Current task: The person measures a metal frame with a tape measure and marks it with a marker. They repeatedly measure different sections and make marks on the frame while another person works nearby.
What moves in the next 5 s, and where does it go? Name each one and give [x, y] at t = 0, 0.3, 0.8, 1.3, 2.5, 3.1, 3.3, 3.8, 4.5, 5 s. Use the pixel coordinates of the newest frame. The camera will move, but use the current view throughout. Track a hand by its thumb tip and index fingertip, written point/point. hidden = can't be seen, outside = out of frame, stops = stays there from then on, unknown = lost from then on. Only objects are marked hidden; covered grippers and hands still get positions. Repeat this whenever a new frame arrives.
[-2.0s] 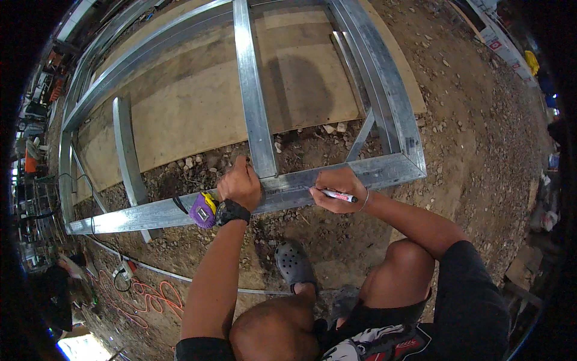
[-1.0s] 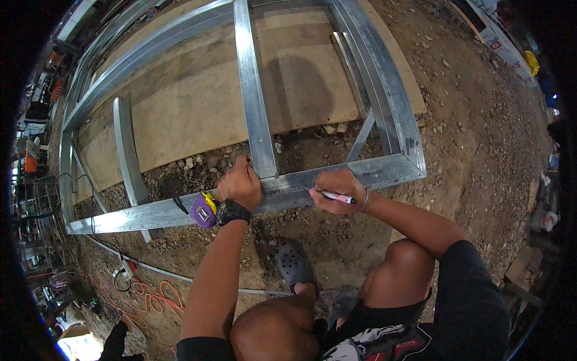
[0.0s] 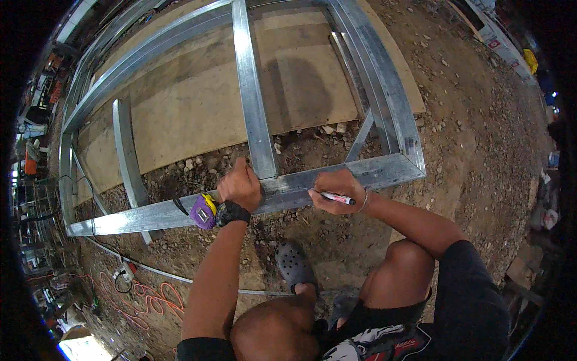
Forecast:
white marker with black ends: [337, 198] [337, 198] [337, 198] [338, 197] [346, 186] [338, 168] stops
right hand: [313, 195]/[328, 194] [313, 195]/[328, 193] [313, 194]/[327, 194] [314, 193]/[327, 193] [316, 181]/[322, 177] [315, 159]/[318, 152] stops

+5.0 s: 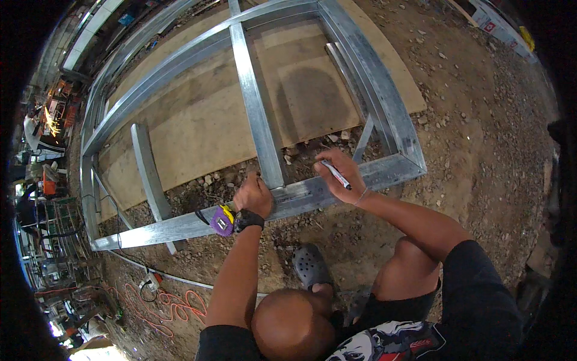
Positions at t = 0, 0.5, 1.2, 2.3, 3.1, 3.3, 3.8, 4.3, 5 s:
white marker with black ends: [336, 174] [337, 174] [336, 175] [337, 175] [337, 178] [334, 175] [310, 184] [376, 169] [393, 161]
left hand: [259, 179]/[257, 180] [260, 179]/[257, 179] [261, 179]/[257, 179] [260, 179]/[258, 178] [262, 182]/[259, 179] [259, 182]/[255, 178] [252, 185]/[241, 175] [251, 177]/[241, 167] [270, 169]/[264, 148]
right hand: [318, 166]/[320, 159] [318, 167]/[319, 159] [319, 168]/[320, 159] [319, 167]/[320, 158] [320, 170]/[321, 162] [315, 168]/[316, 161] [298, 182]/[295, 170] [368, 160]/[373, 141] [381, 155]/[395, 131]

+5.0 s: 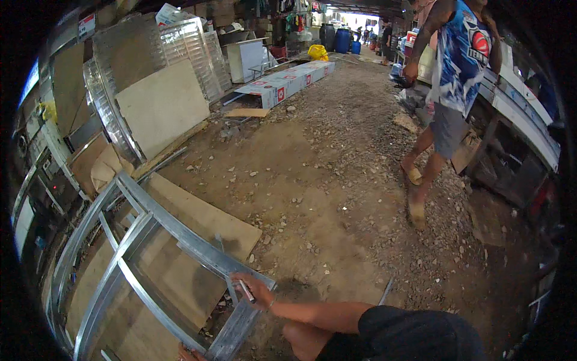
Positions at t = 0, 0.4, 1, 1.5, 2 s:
white marker with black ends: [247, 291] [238, 311] [263, 326] [257, 339] [268, 325]
left hand: [191, 341]/[180, 331] [222, 331]/[217, 319] [204, 316]/[204, 307] [206, 322]/[205, 315] [216, 315]/[213, 304]
right hand: [238, 293]/[233, 275] [222, 316]/[217, 298] [241, 325]/[225, 310] [236, 340]/[217, 327] [247, 330]/[230, 318]

